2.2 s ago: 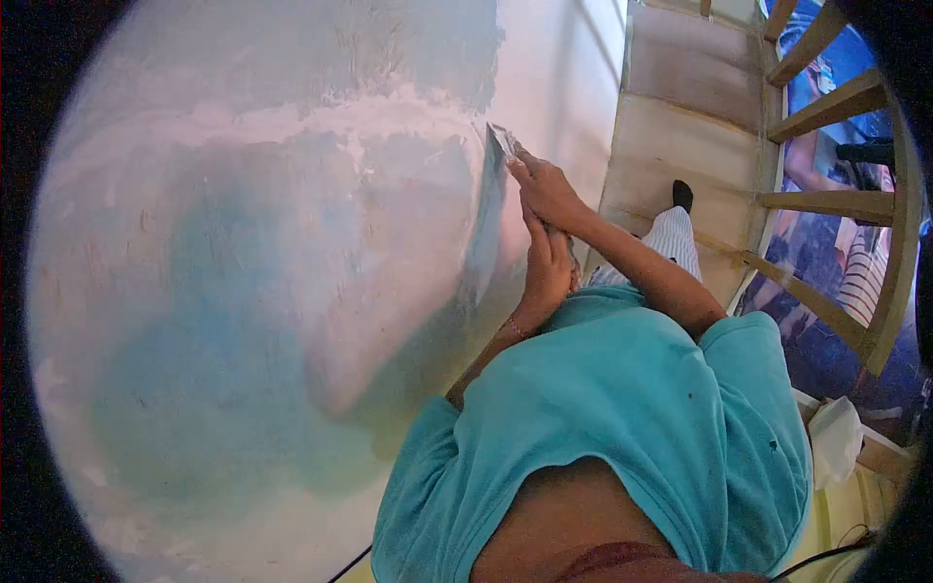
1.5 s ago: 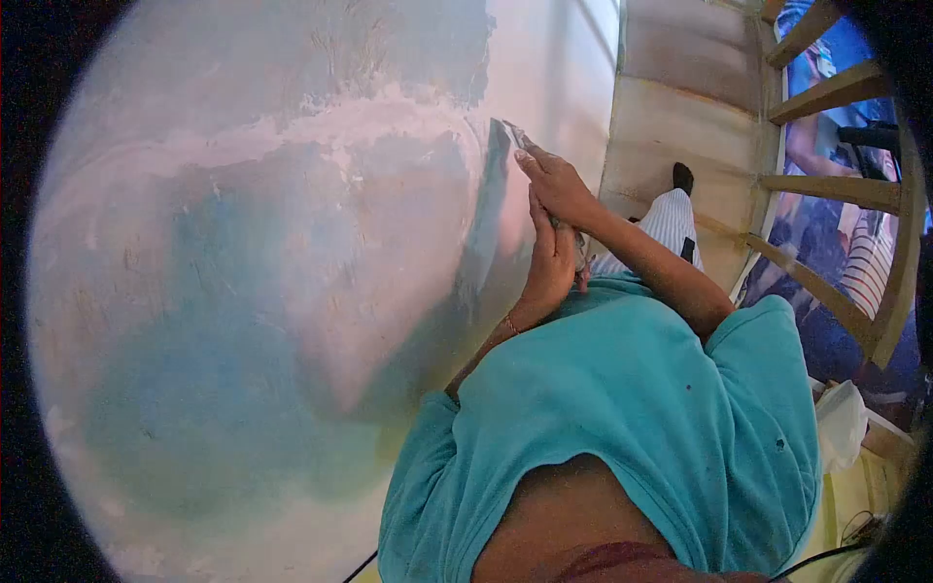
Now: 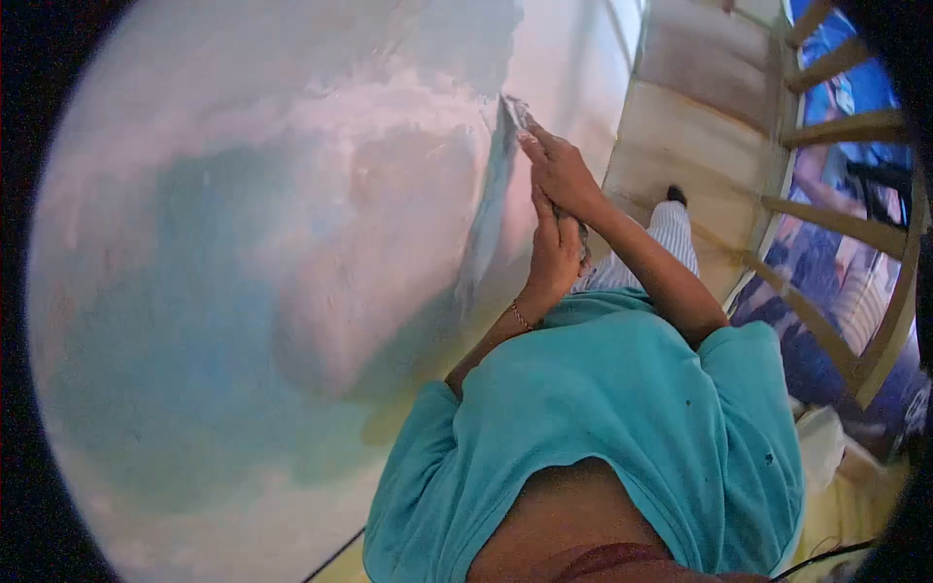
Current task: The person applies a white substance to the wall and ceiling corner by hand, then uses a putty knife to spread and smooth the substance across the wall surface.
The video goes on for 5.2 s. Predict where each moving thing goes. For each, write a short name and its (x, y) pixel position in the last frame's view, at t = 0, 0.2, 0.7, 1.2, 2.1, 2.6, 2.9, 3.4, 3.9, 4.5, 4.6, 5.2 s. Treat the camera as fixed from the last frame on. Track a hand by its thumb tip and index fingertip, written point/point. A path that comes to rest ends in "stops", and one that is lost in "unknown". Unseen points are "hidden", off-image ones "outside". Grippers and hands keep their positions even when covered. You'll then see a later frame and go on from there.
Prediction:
metal putty knife: (519, 118) (523, 125) (513, 131) (511, 140) (508, 135) (507, 137) (507, 132) (505, 134) (504, 137) (502, 133) (503, 129) (507, 143)
left hand: (571, 211)/(537, 184) (571, 217)/(537, 184) (569, 221)/(524, 184) (564, 236)/(519, 199) (568, 232)/(528, 195) (563, 235)/(526, 196) (565, 224)/(530, 191) (567, 230)/(531, 194) (568, 232)/(533, 199) (557, 231)/(519, 193) (556, 230)/(520, 191) (565, 236)/(534, 202)
right hand: (527, 140)/(527, 127) (512, 150)/(509, 136) (516, 147)/(517, 143) (516, 164)/(520, 141) (515, 161)/(520, 139) (515, 160)/(516, 138) (517, 152)/(518, 131) (512, 161)/(518, 140) (512, 159)/(514, 145) (510, 155)/(513, 141) (507, 154)/(513, 140) (515, 164)/(516, 147)

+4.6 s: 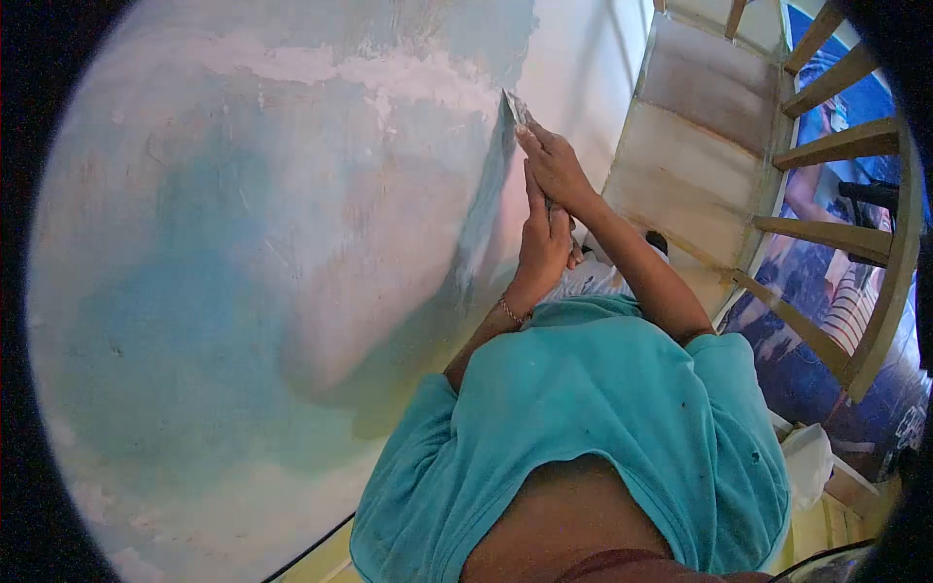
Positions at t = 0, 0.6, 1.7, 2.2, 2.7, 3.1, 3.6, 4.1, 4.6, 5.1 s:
metal putty knife: (518, 112) (520, 125) (538, 100) (537, 96) (534, 103) (539, 93) (532, 93) (532, 101) (534, 93) (538, 84)
left hand: (562, 206)/(529, 171) (570, 212)/(541, 182) (573, 177)/(547, 153) (584, 178)/(555, 149) (583, 183)/(549, 152) (583, 170)/(549, 143) (577, 175)/(553, 150) (577, 182)/(542, 149) (574, 177)/(546, 149) (580, 164)/(566, 146)
right hand: (519, 135)/(523, 127) (526, 145)/(526, 133) (538, 115)/(537, 114) (541, 114)/(538, 112) (536, 118)/(539, 113) (535, 109)/(535, 100) (535, 107)/(533, 104) (536, 118)/(532, 112) (536, 113)/(538, 105) (541, 99)/(543, 94)

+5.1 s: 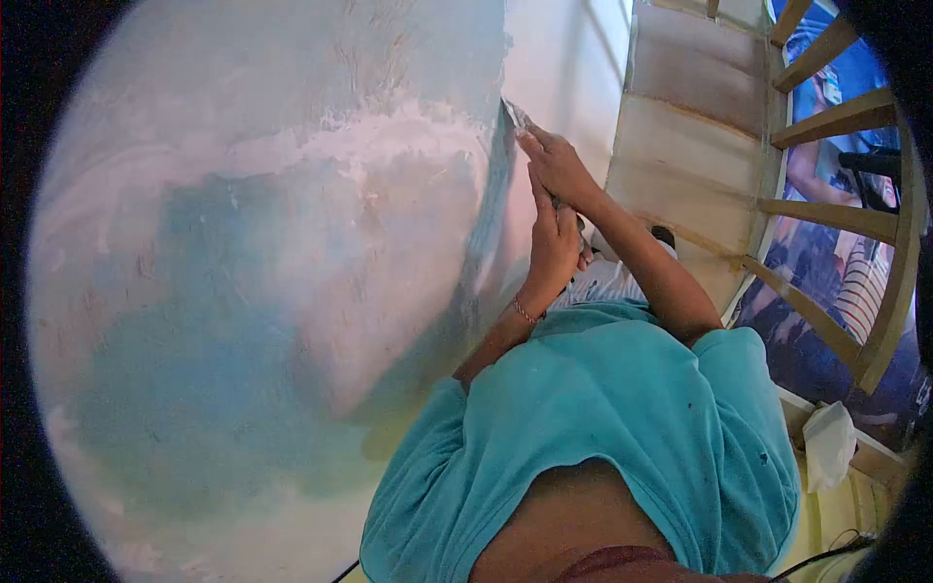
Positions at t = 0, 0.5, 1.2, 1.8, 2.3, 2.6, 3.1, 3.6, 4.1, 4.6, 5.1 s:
metal putty knife: (518, 120) (509, 151) (511, 146) (509, 149) (504, 162) (506, 165) (513, 145) (516, 157) (513, 157) (518, 141) (513, 154)
left hand: (568, 203)/(554, 182) (568, 231)/(537, 202) (570, 233)/(540, 204) (566, 233)/(536, 204) (566, 249)/(538, 220) (566, 247)/(527, 218) (566, 232)/(537, 203) (568, 235)/(553, 211) (564, 239)/(534, 209) (561, 226)/(538, 200) (567, 236)/(535, 204)
right hand: (522, 135)/(525, 125) (517, 166)/(518, 150) (516, 165)/(520, 146) (514, 169)/(514, 153) (513, 182)/(514, 164) (514, 182)/(514, 163) (519, 164)/(519, 155) (521, 169)/(522, 160) (515, 172)/(517, 163) (520, 162)/(521, 150) (518, 167)/(520, 155)

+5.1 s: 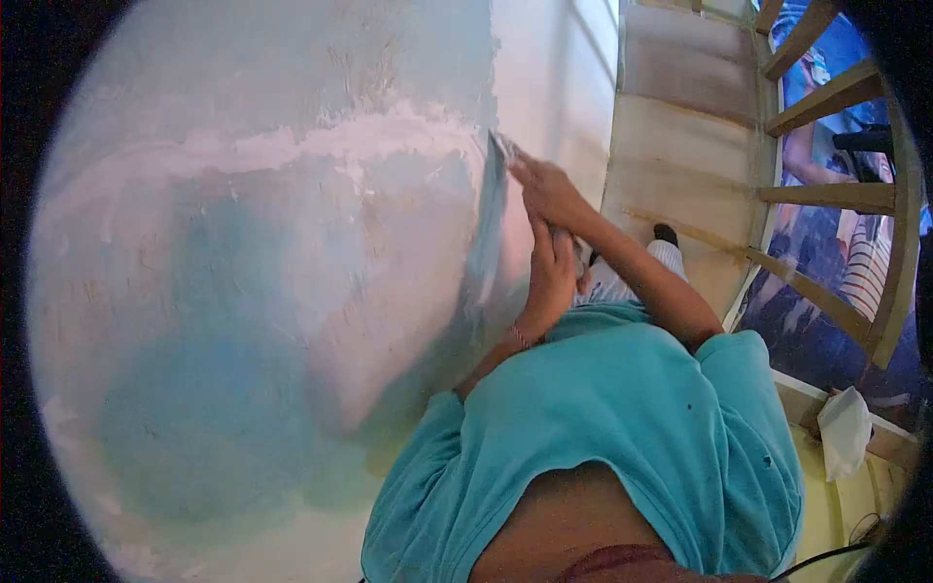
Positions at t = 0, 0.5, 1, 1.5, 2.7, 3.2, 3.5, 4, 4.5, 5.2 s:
metal putty knife: (507, 150) (507, 147) (511, 125) (513, 115) (506, 114) (509, 111) (510, 117) (515, 94) (513, 91) (514, 79)
left hand: (566, 226)/(532, 198) (560, 229)/(536, 204) (559, 208)/(525, 183) (568, 194)/(529, 169) (569, 193)/(552, 169) (566, 187)/(544, 163) (574, 186)/(561, 168) (569, 166)/(536, 137) (578, 159)/(537, 132) (571, 148)/(530, 123)
right hand: (513, 164)/(515, 153) (514, 156)/(515, 146) (517, 144)/(521, 132) (520, 138)/(517, 130) (514, 127)/(510, 119) (516, 123)/(516, 117) (516, 131)/(521, 118) (516, 105)/(519, 104) (517, 104)/(520, 100) (518, 92)/(516, 94)

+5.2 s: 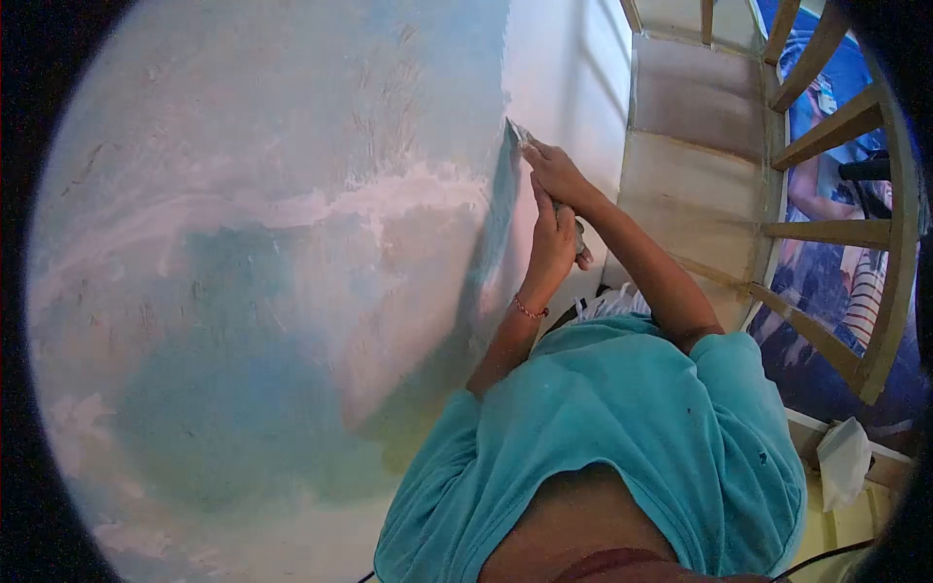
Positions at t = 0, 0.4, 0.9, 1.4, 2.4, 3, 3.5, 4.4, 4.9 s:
left hand: (568, 206)/(533, 179) (565, 201)/(531, 171) (567, 204)/(552, 182) (564, 207)/(552, 188) (570, 206)/(561, 189) (569, 202)/(546, 179) (568, 206)/(555, 182) stops

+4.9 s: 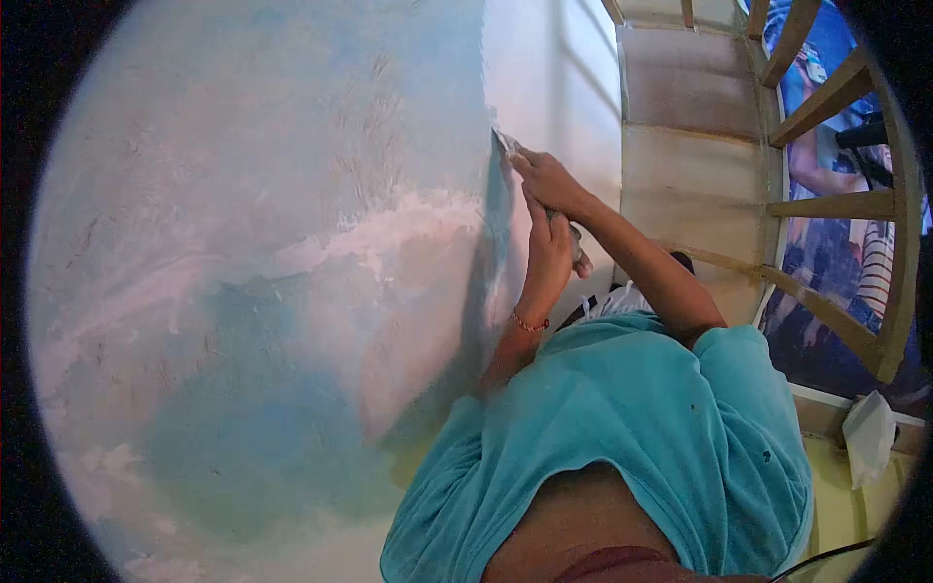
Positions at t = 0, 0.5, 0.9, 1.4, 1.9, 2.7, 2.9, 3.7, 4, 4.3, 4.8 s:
metal putty knife: (507, 146) (510, 145) (508, 144) (513, 132) (517, 136) (512, 194) (509, 198) (512, 183) (516, 169) (515, 172) (513, 162)
left hand: (564, 210)/(547, 189) (559, 214)/(549, 194) (563, 213)/(550, 193) (562, 193)/(557, 180) (564, 197)/(554, 180) (558, 270)/(547, 248) (556, 275)/(544, 250) (566, 253)/(542, 229) (566, 235)/(546, 213) (563, 242)/(536, 217) (561, 234)/(546, 214)
right hand: (514, 154)/(513, 154) (512, 154)/(513, 149) (511, 158)/(512, 157) (515, 143)/(517, 144) (516, 143)/(520, 144) (515, 208)/(518, 199) (512, 212)/(516, 203) (515, 197)/(513, 187) (516, 180)/(518, 173) (514, 185)/(520, 184) (513, 171)/(516, 165)

